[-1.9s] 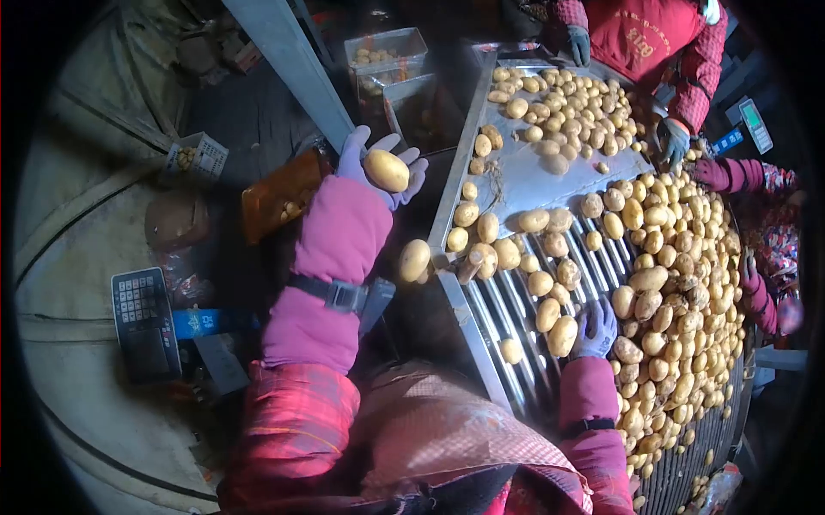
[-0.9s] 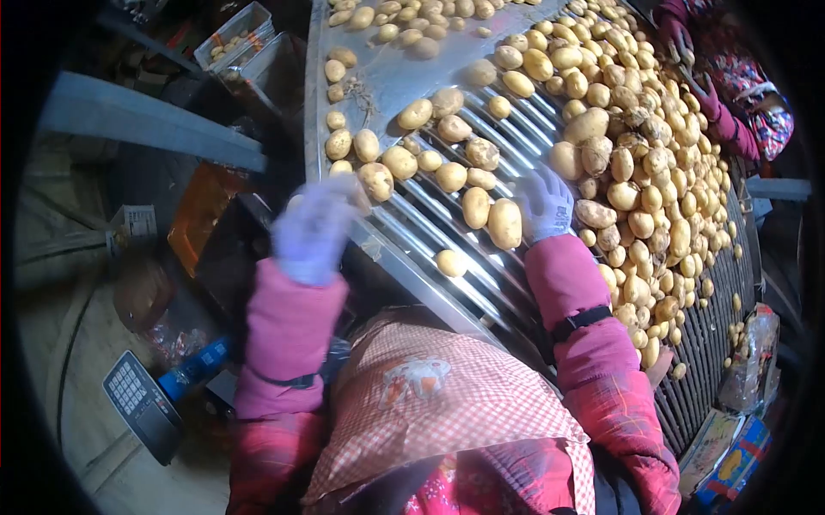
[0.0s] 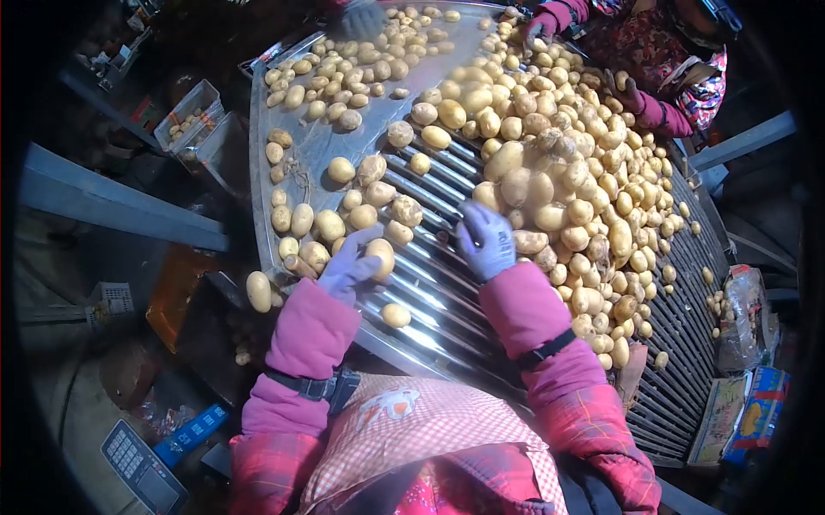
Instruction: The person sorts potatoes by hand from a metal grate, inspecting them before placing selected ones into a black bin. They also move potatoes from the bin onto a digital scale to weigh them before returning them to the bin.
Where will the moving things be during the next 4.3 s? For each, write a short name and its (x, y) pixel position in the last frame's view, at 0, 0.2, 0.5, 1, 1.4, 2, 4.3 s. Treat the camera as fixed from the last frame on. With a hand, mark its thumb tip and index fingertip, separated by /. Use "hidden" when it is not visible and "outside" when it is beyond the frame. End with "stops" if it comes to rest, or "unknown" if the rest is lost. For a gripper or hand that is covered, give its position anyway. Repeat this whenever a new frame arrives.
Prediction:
large oval potato: (379, 259) (361, 248) (360, 251) (362, 254) (365, 258) (353, 256) (366, 307)
large long potato: (504, 161) (490, 170) (472, 182) (416, 208) (416, 208) (416, 208) (417, 277)
round yellow potato: (487, 197) (487, 197) (476, 215) (418, 258) (418, 258) (418, 258) (357, 261)
left hand: (373, 261)/(378, 232) (339, 227)/(361, 216) (332, 224)/(364, 221) (333, 227)/(364, 221) (340, 229)/(372, 225) (337, 228)/(366, 226) (322, 259)/(353, 237)
right hand: (461, 227)/(465, 202) (494, 162)/(506, 138) (474, 169)/(482, 153) (577, 223)/(586, 211) (533, 237)/(548, 213) (554, 277)/(566, 257) (471, 242)/(415, 236)

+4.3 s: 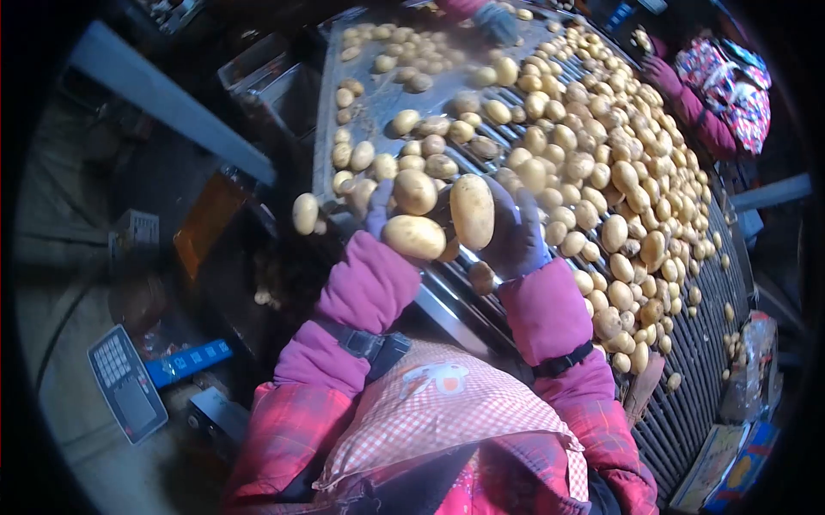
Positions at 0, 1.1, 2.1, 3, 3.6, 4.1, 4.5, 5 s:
large oval potato: (414, 237) (213, 321) hidden hidden hidden hidden hidden hidden
large long potato: (472, 211) (201, 288) (137, 258) (188, 264) (98, 297) hidden hidden hidden
round yellow potato: (414, 192) (194, 296) hidden hidden hidden hidden hidden hidden
left hand: (382, 180)/(416, 166) (179, 303)/(190, 280) (126, 270)/(130, 256) (174, 261)/(191, 237) (120, 285)/(124, 285) (193, 255)/(210, 246) (215, 256)/(234, 250) (438, 313)/(447, 289)
right hand: (527, 188)/(473, 179) (386, 284)/(369, 249) (380, 272)/(368, 246) (392, 278)/(378, 246) (368, 271)/(364, 250) (382, 270)/(373, 249) (376, 286)/(363, 254) (540, 271)/(555, 243)

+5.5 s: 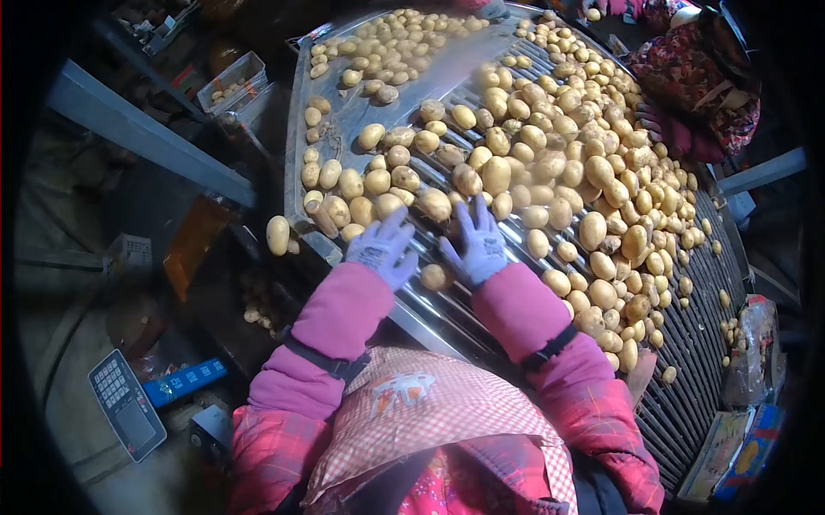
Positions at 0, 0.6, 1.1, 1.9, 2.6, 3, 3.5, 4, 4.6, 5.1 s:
smooth pale potato: (389, 207) (382, 225) (382, 225) (398, 266) (365, 288) (348, 298) (340, 298) (332, 298) (352, 299) (358, 297)
oblong yellow potato: (495, 175) (495, 175) (495, 175) (435, 209) (375, 245) (348, 251) (333, 250) (323, 252) (351, 248) (371, 241)
round speckled potato: (433, 205) (433, 205) (433, 205) (433, 205) (433, 205) (391, 236) (338, 265) (331, 271) (366, 269) (345, 291)
round pale potato: hidden hidden hidden hidden hidden hidden hidden hidden (417, 227) (398, 224)
left hand: (409, 258)/(407, 230) (413, 261)/(408, 262) (410, 265)/(405, 267) (366, 232)/(400, 236) (348, 242)/(383, 233) (320, 248)/(356, 236) (325, 240)/(346, 223) (293, 244)/(327, 221) (339, 225)/(364, 213) (320, 229)/(362, 214)
right hand: (444, 245)/(463, 204) (456, 202)/(462, 164) (465, 292)/(455, 254) (426, 182)/(426, 148) (420, 228)/(409, 204) (404, 230)/(397, 201) (422, 203)/(404, 191) (390, 247)/(374, 213) (440, 225)/(414, 196) (408, 205)/(389, 203)

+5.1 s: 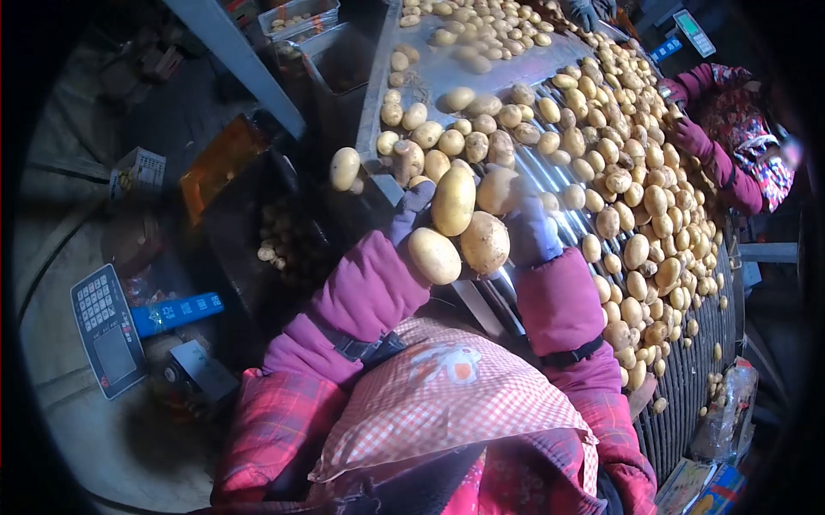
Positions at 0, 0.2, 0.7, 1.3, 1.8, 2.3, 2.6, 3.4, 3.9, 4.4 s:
smooth pale potato: (434, 255) (379, 255) (244, 256) hidden hidden hidden hidden hidden hidden hidden
oblong yellow potato: (452, 201) (405, 195) (228, 215) hidden hidden hidden hidden hidden hidden hidden
round speckled potato: (483, 242) (435, 240) (273, 227) hidden hidden hidden hidden hidden hidden hidden
round pale potato: (499, 191) (425, 182) (238, 195) hidden hidden hidden hidden hidden hidden hidden
oblong brownish potato: hidden hidden hidden hidden hidden hidden (588, 212) (592, 198) (592, 188) (539, 180)
blemished yellow potato: hidden hidden hidden hidden hidden hidden hidden (542, 104) (533, 159) (501, 169)
round tan potato: hidden hidden hidden hidden hidden hidden hidden hidden (554, 185) (534, 195)
left hand: (420, 171)/(468, 169) (383, 158)/(447, 152) (203, 218)/(230, 190) (207, 139)/(233, 128) (514, 204)/(520, 181) (520, 182)/(526, 158) (542, 109)/(531, 90) (551, 120)/(540, 96) (529, 127)/(558, 150) (488, 139)/(535, 149)
right hand: (520, 175)/(491, 168) (462, 166)/(434, 164) (408, 243)/(404, 200) (411, 245)/(408, 195) (548, 225)/(554, 205) (576, 197)/(573, 180) (609, 191)/(581, 180) (617, 184)/(588, 172) (620, 188)/(603, 171) (558, 185)/(545, 164)

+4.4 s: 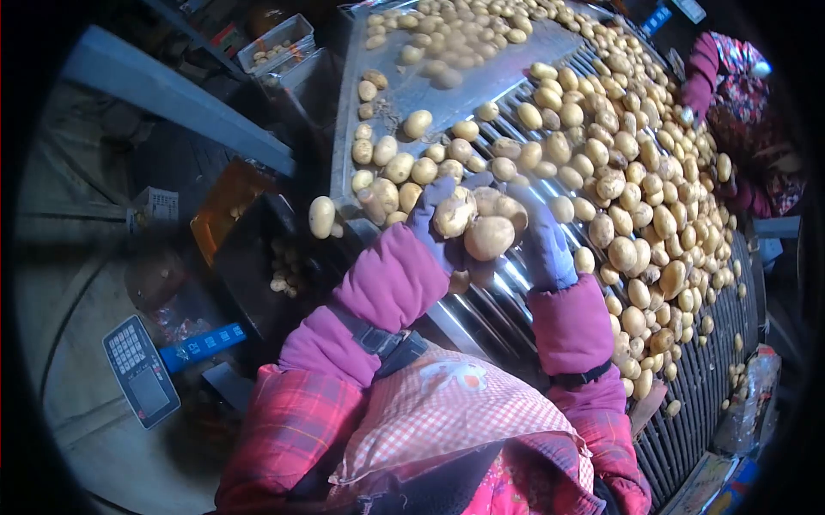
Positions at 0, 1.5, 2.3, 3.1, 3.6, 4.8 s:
blemished yellow potato: (452, 214) (205, 214) hidden hidden hidden hidden
round tan potato: (490, 237) (216, 202) hidden hidden hidden hidden
left hand: (433, 187)/(491, 183) (179, 238)/(198, 229) (454, 195)/(437, 153) (432, 129)/(431, 116) (435, 191)/(433, 168) (439, 185)/(436, 161)
right hand: (524, 215)/(513, 189) (511, 231)/(524, 206) (505, 237)/(522, 206) (531, 229)/(533, 211) stops

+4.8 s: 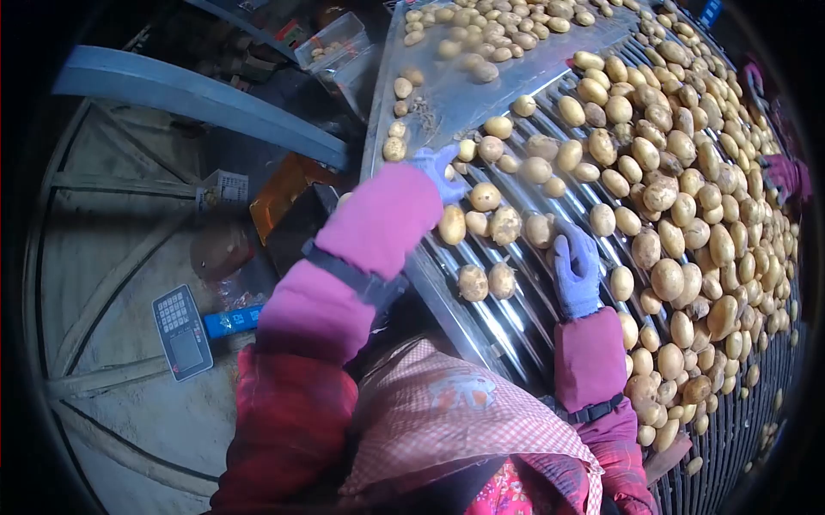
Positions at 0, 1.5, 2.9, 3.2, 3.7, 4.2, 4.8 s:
small yellow potato: hidden (466, 276) (451, 291) (396, 276) (328, 258) (323, 250) (313, 256)
oval golden potato: (452, 224) (452, 224) (452, 224) (495, 307) (332, 291) hidden hidden
left hand: (457, 186)/(458, 159) (451, 273)/(449, 242) (469, 265)/(475, 263) (489, 316)/(493, 284) (345, 262)/(340, 249) (304, 217)/(333, 210) (293, 248)/(309, 248)
right hand: (556, 240)/(556, 220) (554, 239)/(554, 221) (557, 239)/(555, 223) (557, 238)/(555, 222) (559, 239)/(556, 222) (573, 237)/(573, 220) (592, 228)/(601, 213)

